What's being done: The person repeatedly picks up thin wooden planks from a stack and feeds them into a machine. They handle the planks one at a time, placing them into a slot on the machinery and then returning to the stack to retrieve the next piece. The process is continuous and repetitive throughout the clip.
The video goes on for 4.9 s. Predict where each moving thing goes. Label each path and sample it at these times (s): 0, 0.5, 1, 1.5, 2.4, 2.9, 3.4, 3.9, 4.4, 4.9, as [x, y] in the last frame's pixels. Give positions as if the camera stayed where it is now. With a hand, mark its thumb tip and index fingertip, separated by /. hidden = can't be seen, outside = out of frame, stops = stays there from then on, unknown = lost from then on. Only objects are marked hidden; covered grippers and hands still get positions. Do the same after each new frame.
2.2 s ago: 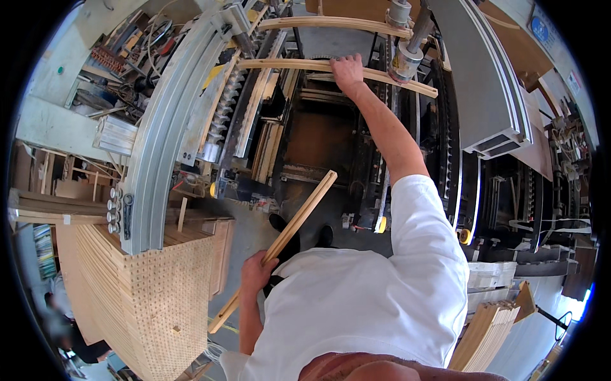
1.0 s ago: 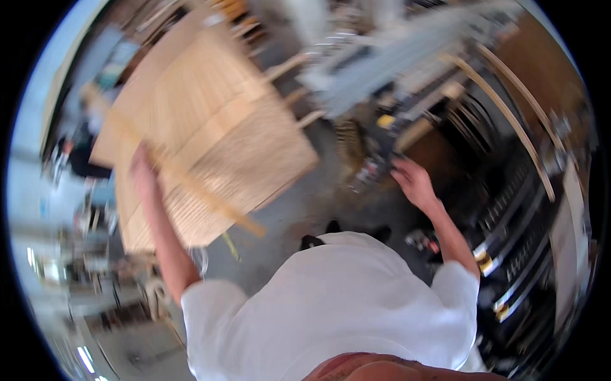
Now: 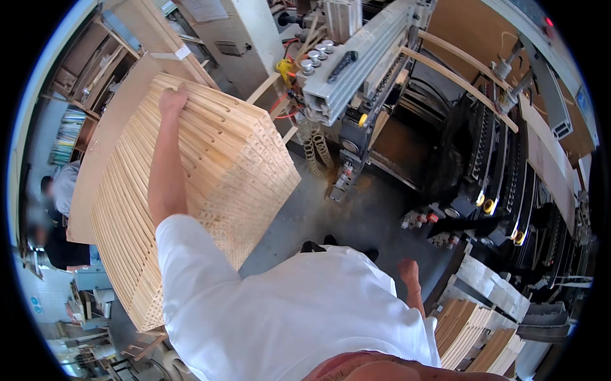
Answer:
curved wooden plank: [198, 105] [217, 107] hidden hidden hidden hidden hidden hidden hidden hidden
curved wooden plank: [466, 84] [466, 84] [466, 84] [466, 84] [466, 93] [434, 171] [406, 185] [369, 200] [374, 199] [168, 222]
curved wooden plank: hidden hidden hidden [414, 348] [466, 304] [486, 134] [468, 95] stops
left hand: [185, 82]/[178, 94] [259, 118]/[250, 99] [248, 103]/[235, 92] [427, 209]/[429, 203] [460, 99]/[463, 86] [439, 190]/[437, 181] [390, 200]/[384, 192] [366, 213]/[357, 207] [355, 229]/[344, 215] [184, 238]/[184, 231]
right hand: [398, 264]/[401, 261] [398, 260]/[401, 255] [418, 292]/[423, 286] [404, 348]/[418, 345] [460, 312]/[475, 304] [481, 134]/[479, 120] [459, 92]/[457, 86] [455, 88]/[453, 86] [457, 88]/[456, 86] [436, 83]/[436, 78]

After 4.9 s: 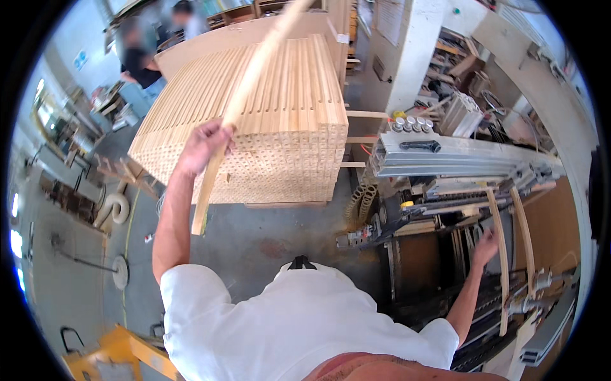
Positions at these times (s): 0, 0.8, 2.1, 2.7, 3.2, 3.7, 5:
curved wooden plank: [234, 110] [308, 82] hidden hidden hidden hidden hidden
curved wooden plank: [502, 257] [502, 257] [502, 257] [502, 257] [464, 279] [398, 278] [303, 160]
curved wooden plank: hidden hidden outside outside [446, 355] [492, 272] [503, 279]
left hand: [231, 129]/[234, 128] [317, 61]/[310, 70] [331, 342]/[335, 341] [482, 277]/[492, 271] [462, 290]/[469, 288] [393, 287]/[405, 284] [287, 180]/[289, 163]
right hand: [488, 230]/[492, 227] [379, 305]/[384, 303] outside outside [440, 368]/[452, 362] [492, 267]/[495, 261] [507, 268]/[516, 270]

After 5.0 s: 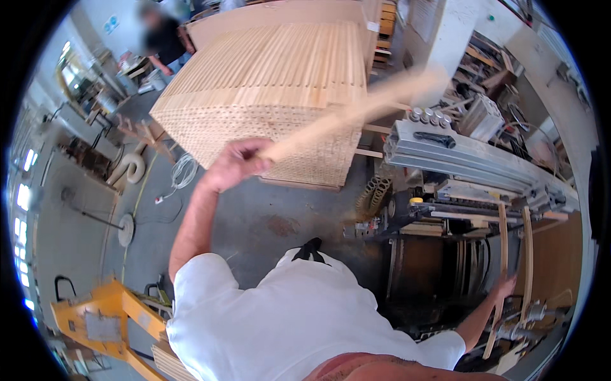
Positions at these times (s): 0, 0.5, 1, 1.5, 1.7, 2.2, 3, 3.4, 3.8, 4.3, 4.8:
curved wooden plank: [286, 146] [291, 65] [323, 67] hidden hidden hidden hidden hidden hidden hidden hidden
curved wooden plank: [502, 281] [500, 278] [500, 278] [500, 278] [500, 278] [500, 278] [486, 290] [407, 292] [375, 274] [345, 254] [322, 243]
curved wooden plank: hidden hidden hidden hidden hidden [228, 341] outside [457, 329] [487, 294] [491, 288] [492, 285]
left hand: [270, 165]/[273, 148] [301, 48]/[291, 52] [333, 44]/[324, 49] [336, 212]/[343, 214] [314, 296]/[320, 295] [316, 326]/[321, 326] [477, 295]/[490, 292] [399, 310]/[407, 308] [369, 284]/[379, 280] [344, 261]/[349, 252] [313, 248]/[318, 235]
right hand: [508, 270]/[517, 273] [428, 242]/[435, 238] [384, 289]/[391, 290] [301, 331]/[309, 336] [256, 351]/[262, 361] [224, 341]/[227, 347] outside [456, 327]/[467, 319] [487, 287]/[490, 285] [490, 280]/[492, 281] [491, 280]/[494, 281]

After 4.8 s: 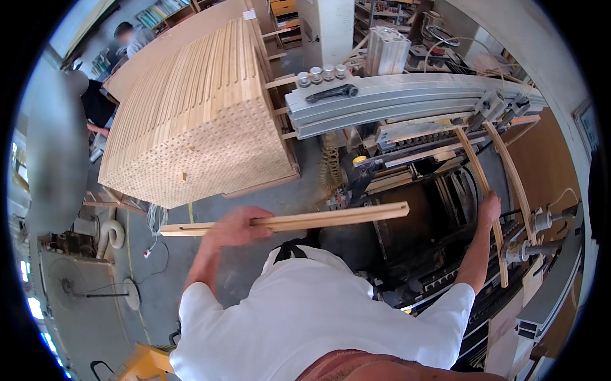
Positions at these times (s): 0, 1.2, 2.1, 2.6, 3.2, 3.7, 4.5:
curved wooden plank: [277, 224] [231, 69] hidden hidden hidden hidden hidden
curved wooden plank: [490, 200] [497, 212] [497, 212] [497, 212] [497, 212] [440, 245] [325, 233]
curved wooden plank: hidden hidden hidden [254, 375] [317, 377] [438, 317] [493, 220]
left hand: [271, 233]/[272, 218] [231, 46]/[227, 55] [298, 285]/[305, 280] [314, 308]/[321, 305] [473, 221]/[488, 211] [435, 257]/[443, 252] [317, 243]/[323, 229]
right hand: [487, 195]/[491, 195] [360, 246]/[369, 244] [278, 356]/[287, 363] [247, 375]/outside [300, 378]/outside [430, 331]/[446, 322] [490, 215]/[494, 213]

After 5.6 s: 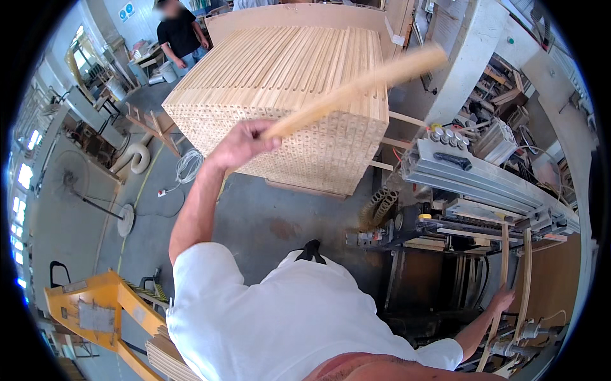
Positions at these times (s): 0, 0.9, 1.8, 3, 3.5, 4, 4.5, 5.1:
curved wooden plank: [282, 129] [341, 68] [333, 68] hidden hidden hidden hidden hidden
curved wooden plank: [502, 295] [505, 301] [505, 301] [505, 301] [505, 301] [510, 284] [447, 281] [404, 245]
curved wooden plank: hidden hidden hidden [232, 356] [239, 350] outside [472, 323] [502, 290]
left hand: [282, 142]/[284, 133] [344, 56]/[339, 56] [344, 127]/[356, 105] [344, 261]/[351, 261] [369, 284]/[377, 284] [497, 294]/[511, 291] [440, 304]/[448, 305] [400, 248]/[408, 242]
right hand: [506, 284]/[514, 287] [411, 266]/[418, 264] [373, 283]/[379, 280] [236, 352]/[237, 364] [239, 348]/[242, 357] [342, 377]/outside [482, 314]/[493, 305] [506, 275]/[510, 274]

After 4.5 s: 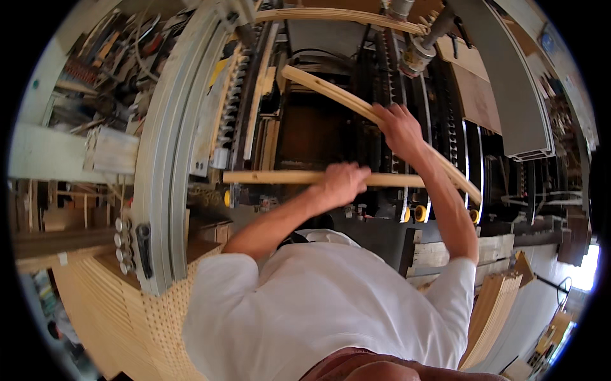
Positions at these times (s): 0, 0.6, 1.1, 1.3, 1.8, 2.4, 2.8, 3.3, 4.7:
curved wooden plank: [332, 178] [289, 251] [272, 265] [259, 289] [148, 372] [116, 296] [106, 297] hidden hidden
curved wooden plank: [390, 122] [346, 60] [339, 58] [340, 54] [343, 54] [341, 48] [341, 48] [341, 48] [351, 64]
left hand: [362, 187]/[364, 173] [294, 260]/[286, 247] [281, 279]/[271, 269] [263, 315]/[249, 303] outside/[155, 373] [96, 292]/[103, 299] [86, 286]/[83, 287] [279, 299]/[280, 289] [357, 82]/[356, 61]
right hand: [385, 124]/[376, 107] [329, 61]/[328, 55] [320, 59]/[321, 55] [324, 55]/[324, 51] [302, 56]/[306, 44] [277, 216]/[275, 205] [316, 247]/[316, 236] [381, 315]/[390, 310] [419, 294]/[429, 284]

